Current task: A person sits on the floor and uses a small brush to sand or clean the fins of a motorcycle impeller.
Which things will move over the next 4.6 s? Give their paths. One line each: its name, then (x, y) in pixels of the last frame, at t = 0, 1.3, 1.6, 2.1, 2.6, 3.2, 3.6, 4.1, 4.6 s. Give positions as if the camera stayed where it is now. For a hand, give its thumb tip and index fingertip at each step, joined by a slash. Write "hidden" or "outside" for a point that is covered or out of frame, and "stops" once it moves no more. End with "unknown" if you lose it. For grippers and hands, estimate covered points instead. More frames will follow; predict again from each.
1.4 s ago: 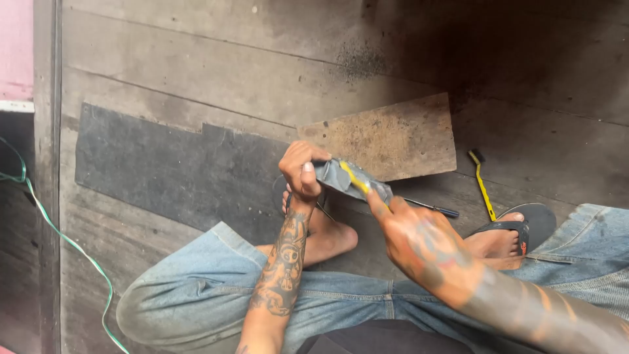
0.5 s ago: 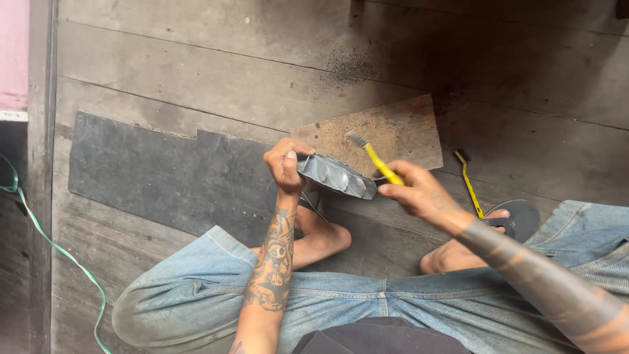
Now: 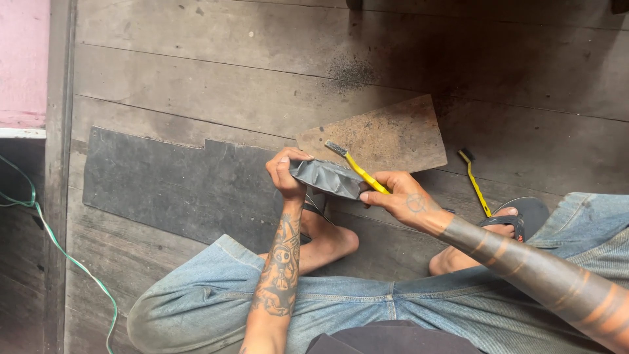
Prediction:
gray finned impeller: (329, 179) (337, 184) (339, 182) stops
yellow wire brush with pale bristles: (362, 172) (382, 142) (412, 191) (382, 201) (380, 210) (375, 206) (363, 185) (375, 202) (379, 199)
left hand: (286, 157)/(309, 163) (314, 163)/(319, 169) (315, 163)/(319, 163) (320, 161)/(324, 164) (312, 163)/(320, 163) (308, 164)/(318, 163) (312, 163)/(321, 162) (309, 160)/(319, 161) (301, 160)/(318, 164)
right hand: (365, 199)/(364, 198) (405, 161)/(387, 160) (451, 213)/(433, 187) (403, 232)/(381, 197) (416, 253)/(391, 213) (409, 246)/(386, 208) (390, 218)/(372, 185) (408, 237)/(387, 204) (406, 221)/(397, 220)

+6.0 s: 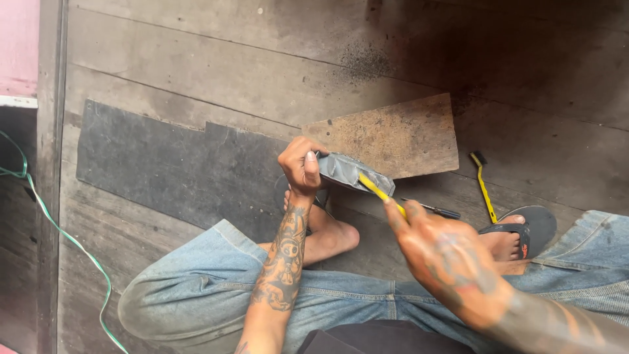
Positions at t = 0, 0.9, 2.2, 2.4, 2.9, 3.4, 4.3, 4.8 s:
right hand: (416, 232)/(396, 198) (418, 241)/(395, 205) (410, 232)/(396, 196) (411, 231)/(394, 195) (413, 235)/(397, 199) (420, 238)/(404, 203) (403, 236)/(388, 201) (407, 226)/(393, 193)

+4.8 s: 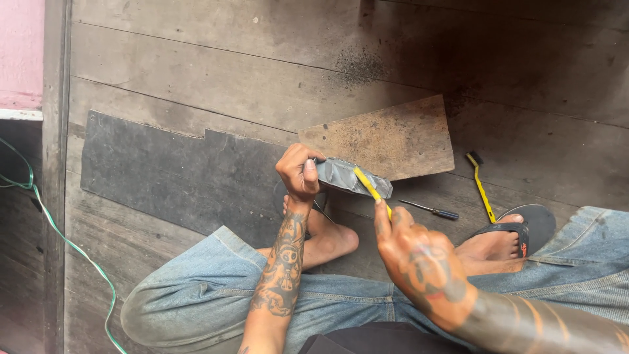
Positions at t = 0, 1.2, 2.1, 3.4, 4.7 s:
yellow wire brush with pale bristles: (376, 196) (376, 197) (388, 200) (365, 184) (420, 192)
left hand: (316, 163)/(323, 162) (314, 166)/(323, 163) (313, 165)/(323, 162) (304, 162)/(321, 163) (304, 156)/(316, 155)
right hand: (406, 228)/(390, 194) (405, 228)/(391, 198) (416, 239)/(399, 202) (389, 207)/(379, 207) (462, 214)/(435, 192)

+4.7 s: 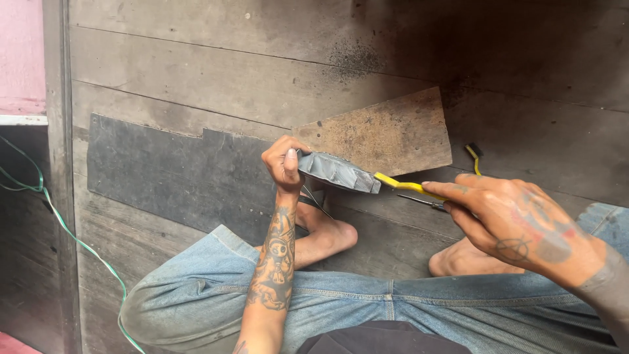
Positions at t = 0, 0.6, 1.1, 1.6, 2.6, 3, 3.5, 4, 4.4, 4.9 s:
yellow wire brush with pale bristles: (414, 187) (395, 201) (383, 202) (383, 202) (391, 208) (386, 191) (385, 191) (388, 192) (384, 199) (374, 189)
right hand: (458, 208)/(430, 186) (435, 238)/(409, 195) (413, 237)/(388, 200) (414, 240)/(390, 200) (423, 250)/(402, 206) (415, 231)/(396, 190) (413, 229)/(396, 190) (416, 228)/(399, 190) (415, 238)/(390, 203) (406, 225)/(379, 192)

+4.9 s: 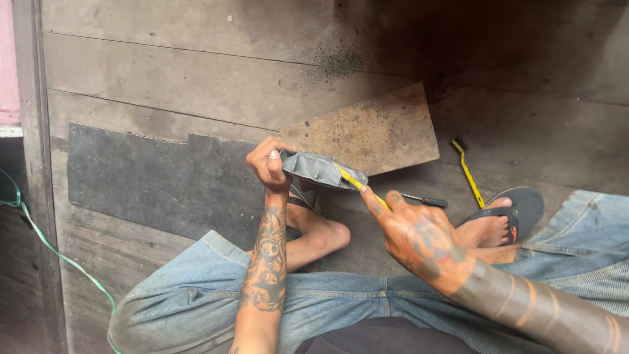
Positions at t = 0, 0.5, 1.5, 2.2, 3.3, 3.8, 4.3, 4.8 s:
yellow wire brush with pale bristles: (363, 188) (365, 200) (368, 196) (365, 198) (353, 205) (352, 186) (373, 194) (379, 195)
left hand: (276, 153)/(296, 156) (270, 157)/(293, 158) (278, 159)/(293, 153) (276, 160)/(293, 154) (264, 160)/(290, 160) (265, 156)/(289, 158) (281, 158)/(296, 152) (280, 158)/(295, 151)
right hand: (396, 223)/(368, 190) (399, 224)/(377, 212) (396, 233)/(378, 191) (392, 236)/(374, 195) (381, 232)/(357, 212) (382, 212)/(363, 188) (412, 228)/(382, 189) (415, 232)/(389, 191)

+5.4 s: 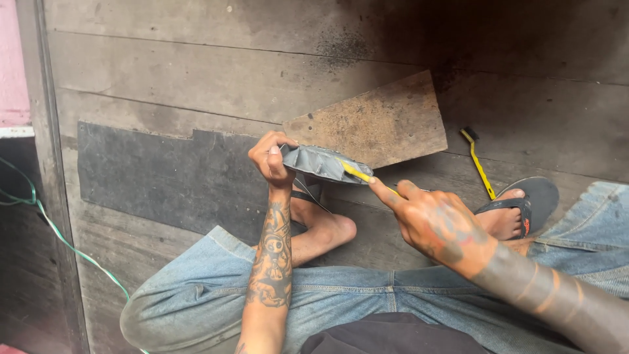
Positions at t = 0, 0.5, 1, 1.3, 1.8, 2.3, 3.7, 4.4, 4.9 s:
gray finned impeller: (327, 165) (324, 167) (320, 165) (325, 164) (323, 167) (322, 169) (317, 170) (313, 167) (322, 169)
yellow wire brush with pale bristles: (370, 179) (376, 191) (357, 174) (358, 177) (349, 176) (366, 189) (340, 185) (388, 170) (368, 150)
left hand: (275, 147)/(297, 149) (271, 151)/(295, 152) (268, 149)/(294, 150) (275, 147)/(298, 149) (278, 154)/(296, 148) (276, 156)/(296, 150) (272, 154)/(295, 150) (263, 141)/(289, 146) (275, 144)/(299, 148)
right hand: (407, 211)/(378, 185) (409, 213)/(392, 203) (383, 198)/(368, 181) (392, 214)/(366, 184) (384, 209)/(362, 173) (390, 224)/(376, 190) (371, 221)/(352, 182) (418, 195)/(405, 173) (359, 177)/(363, 171)

